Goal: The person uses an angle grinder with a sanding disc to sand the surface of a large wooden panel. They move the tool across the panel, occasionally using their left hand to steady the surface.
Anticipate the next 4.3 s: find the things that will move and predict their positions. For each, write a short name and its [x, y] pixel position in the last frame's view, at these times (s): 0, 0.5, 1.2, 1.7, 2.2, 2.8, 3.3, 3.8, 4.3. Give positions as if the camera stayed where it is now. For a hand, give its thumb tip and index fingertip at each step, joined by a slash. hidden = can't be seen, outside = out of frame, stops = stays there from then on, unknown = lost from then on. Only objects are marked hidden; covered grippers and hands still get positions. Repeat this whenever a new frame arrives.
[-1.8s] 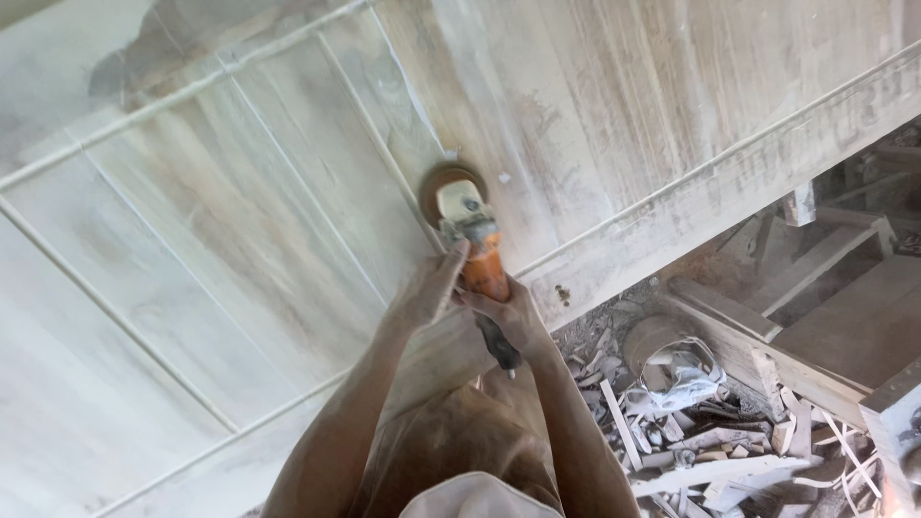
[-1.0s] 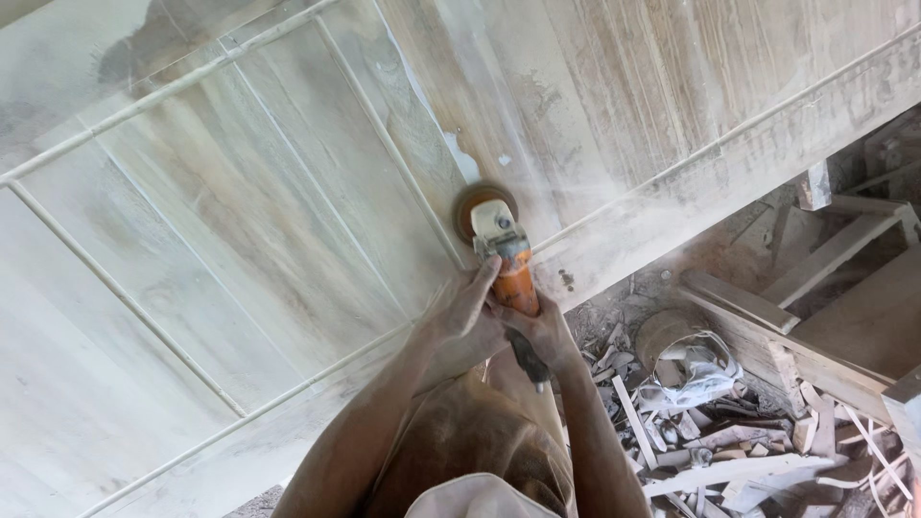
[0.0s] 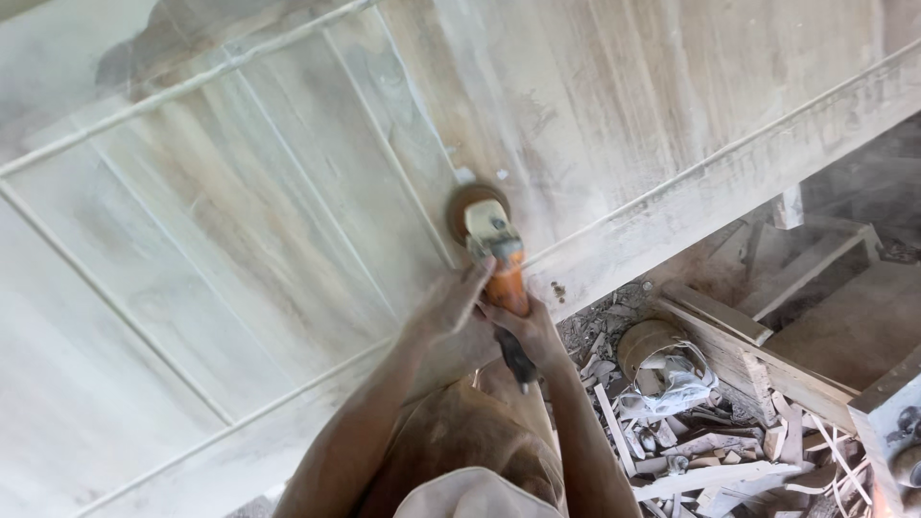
orange angle grinder with sanding disc: [501, 276] [524, 323] [509, 252] [487, 222] [532, 341] [496, 244] [544, 351] [486, 242] [435, 95]
left hand: [490, 256]/[500, 279] [517, 311]/[512, 326] [493, 231]/[495, 275] [470, 203]/[477, 244] [526, 329]/[523, 347] [480, 216]/[491, 242] [539, 350]/[539, 337] [467, 222]/[478, 247] [410, 62]/[427, 117]
right hand: [487, 311]/[488, 304] [512, 357]/[515, 347] [494, 287]/[497, 279] [479, 259]/[481, 251] [519, 376]/[519, 363] [483, 272]/[487, 269] [530, 379]/[529, 370] [474, 275]/[480, 271] [412, 130]/[421, 142]

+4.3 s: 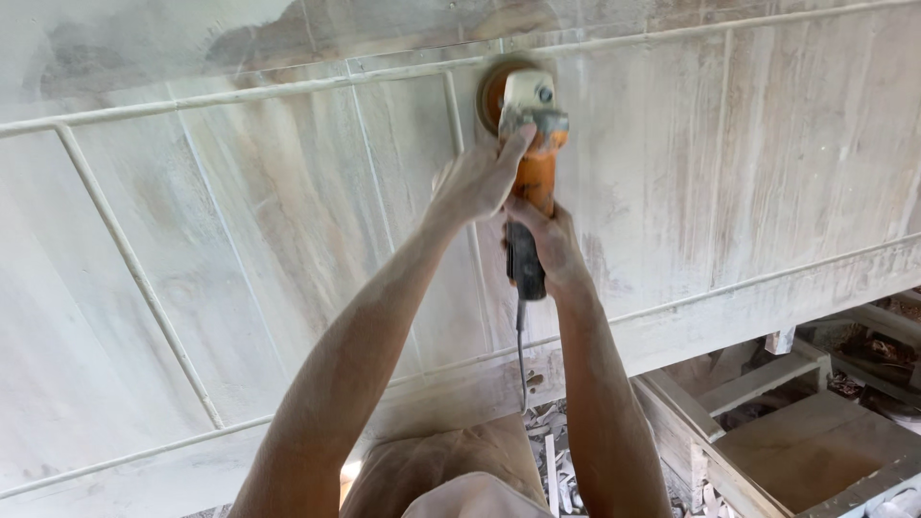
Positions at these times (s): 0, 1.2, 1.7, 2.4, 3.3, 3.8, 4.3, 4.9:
orange angle grinder with sanding disc: [534, 165] [558, 427] [594, 368] [586, 159] [583, 293] [547, 406] [528, 296] [546, 63]
left hand: [521, 129]/[513, 176] [551, 426]/[534, 423] [594, 354]/[574, 372] [578, 118]/[569, 154] [574, 260]/[553, 293] [531, 381]/[517, 419] [514, 275]/[499, 277] outside
right hand: [507, 201]/[507, 205] [537, 450]/[555, 416] [575, 406]/[567, 398] [568, 203]/[558, 208] [569, 328]/[563, 323] [538, 452]/[536, 433] [516, 341]/[512, 326] [522, 114]/[524, 127]

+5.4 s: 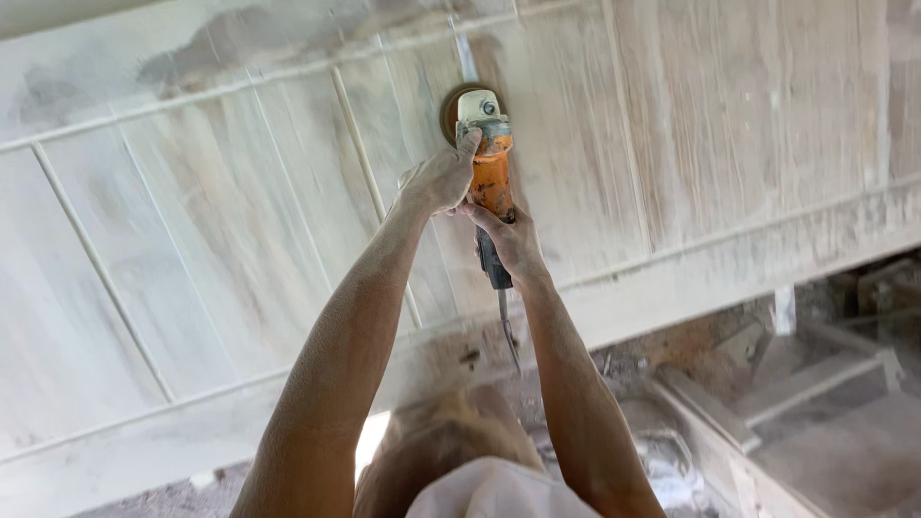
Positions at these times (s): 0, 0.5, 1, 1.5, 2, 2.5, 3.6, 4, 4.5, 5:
orange angle grinder with sanding disc: [489, 173] [523, 334] [533, 355] [500, 137] [491, 107] [524, 285] [510, 185] [491, 72] [517, 215] [536, 393]
left hand: [472, 129]/[467, 173] [509, 303]/[501, 354] [523, 330]/[506, 365] [484, 102]/[485, 134] [475, 59]/[472, 111] [511, 251]/[504, 300] [490, 165]/[498, 149] [478, 20]/[481, 66] [501, 180]/[505, 213] [526, 372]/[512, 358]
right hand: [467, 200]/[473, 200] [510, 370]/[510, 357] [519, 398]/[521, 385] [481, 172]/[492, 183] [471, 146]/[480, 154] [512, 322]/[515, 313] [493, 217]/[499, 220] [469, 99]/[483, 116] [502, 255]/[508, 254] [521, 439]/[527, 415]

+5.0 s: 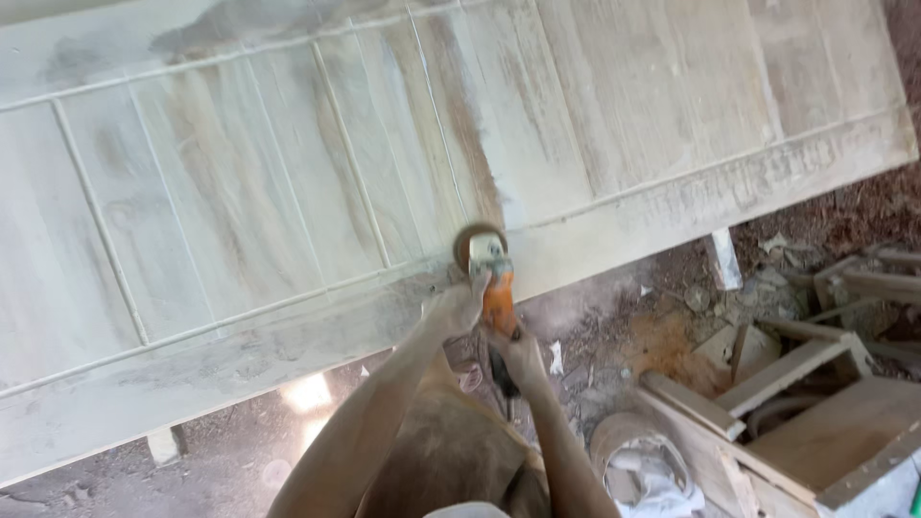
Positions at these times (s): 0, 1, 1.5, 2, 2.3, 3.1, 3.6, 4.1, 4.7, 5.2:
orange angle grinder with sanding disc: [497, 296] [465, 121] [444, 43] [476, 184] [490, 258] [435, 97] [432, 107] [467, 250] [488, 197] [459, 11]
left hand: [486, 277]/[478, 280] [448, 98]/[449, 152] [420, 3]/[421, 14] [458, 159]/[472, 201] [474, 238]/[470, 280] [415, 68]/[430, 113] [415, 73]/[419, 129] [449, 227]/[451, 259] [474, 169]/[476, 209] outside/[454, 48]
right hand: [485, 326]/[491, 315] [452, 145]/[463, 157] [429, 68]/[442, 88] [469, 214]/[472, 221] [484, 285]/[488, 284] [421, 122]/[430, 134] [416, 129]/[426, 139] [458, 283]/[465, 281] [476, 227]/[480, 230] [447, 38]/[456, 56]

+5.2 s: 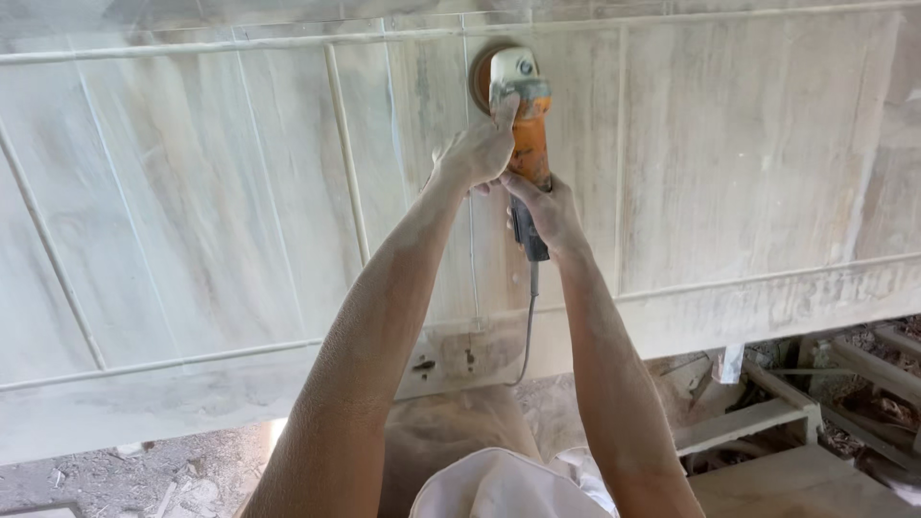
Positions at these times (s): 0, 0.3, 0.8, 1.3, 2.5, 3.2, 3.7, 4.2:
orange angle grinder with sanding disc: [527, 138] [526, 139] [536, 338] [544, 409] [540, 128] [592, 266] [591, 124] outside
left hand: [510, 98]/[508, 162] [512, 99]/[503, 154] [523, 307]/[520, 323] [530, 390]/[513, 417] [528, 105]/[534, 148] [570, 282]/[582, 291] [420, 175]/[383, 155] [418, 171]/[381, 151]
right hand: [505, 179]/[508, 189] [502, 177]/[510, 187] [525, 378]/[526, 359] [531, 453]/[535, 433] [522, 173]/[527, 181] [566, 284]/[586, 239] [563, 148]/[585, 107] outside

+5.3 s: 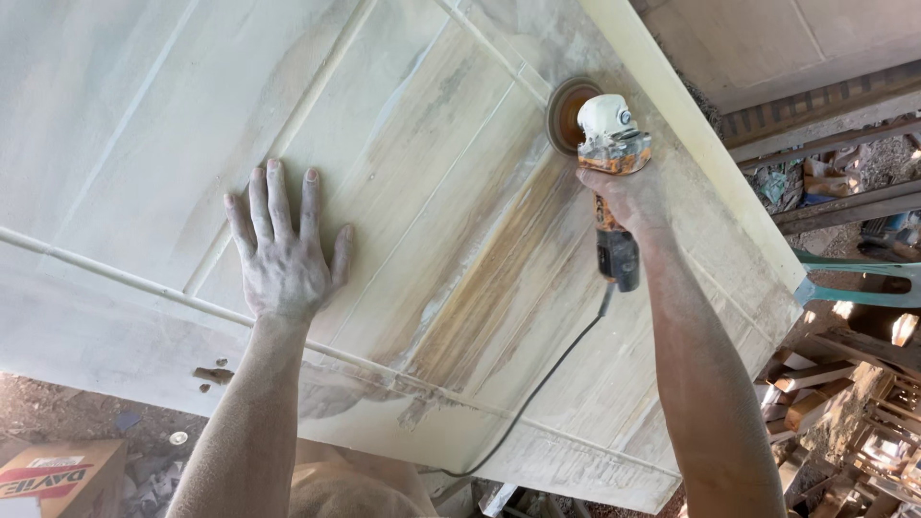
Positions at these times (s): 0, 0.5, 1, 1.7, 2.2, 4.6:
orange angle grinder with sanding disc: [614, 176] [635, 158] [613, 144] [549, 276] [604, 199] [465, 396]
right hand: [586, 173]/[603, 160] [603, 151]/[623, 140] [584, 144]/[605, 136] [517, 292]/[554, 260] [574, 205]/[605, 200] [441, 398]/[483, 373]

